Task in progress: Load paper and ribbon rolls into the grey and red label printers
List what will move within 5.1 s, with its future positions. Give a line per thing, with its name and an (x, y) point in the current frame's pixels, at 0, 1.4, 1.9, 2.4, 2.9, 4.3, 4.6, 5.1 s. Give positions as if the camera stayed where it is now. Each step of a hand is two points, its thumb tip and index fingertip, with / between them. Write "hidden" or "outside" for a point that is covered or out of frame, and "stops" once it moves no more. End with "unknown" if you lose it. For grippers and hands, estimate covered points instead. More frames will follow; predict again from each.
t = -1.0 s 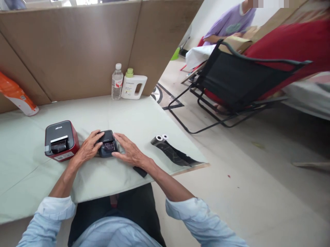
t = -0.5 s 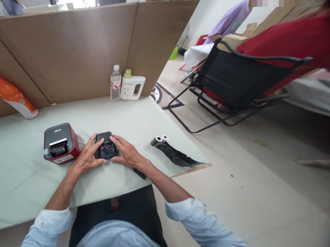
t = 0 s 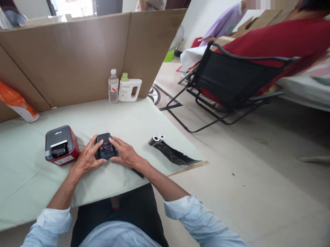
small grey label printer: (106, 147) (106, 143) (125, 124) stops
red and black label printer: (61, 145) (61, 145) (61, 145) (61, 145) (61, 145) (60, 146) (86, 141) (97, 144)
small black ribbon roll with white leader: (138, 174) (138, 174) (138, 174) (138, 174) (140, 155) (130, 163) stops
left hand: (104, 159)/(103, 140) (105, 156)/(104, 131) (124, 137)/(122, 114) (120, 138)/(120, 119) (113, 162)/(115, 151) (68, 160)/(58, 146) (93, 158)/(80, 139) (96, 158)/(85, 141)
right hand: (111, 158)/(108, 138) (111, 154)/(109, 135) (128, 134)/(127, 117) (139, 164)/(140, 153) (138, 153)/(136, 147) (70, 164)/(70, 140) (93, 157)/(95, 138) (120, 154)/(116, 144)

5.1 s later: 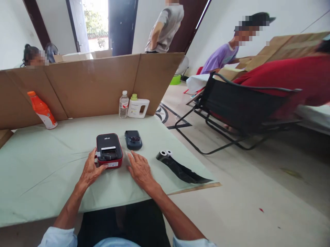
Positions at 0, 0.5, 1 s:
left hand: (106, 164)/(98, 147) (102, 164)/(101, 152) (101, 162)/(101, 155)
right hand: (129, 165)/(126, 155) (116, 164)/(119, 145) (112, 163)/(118, 145)

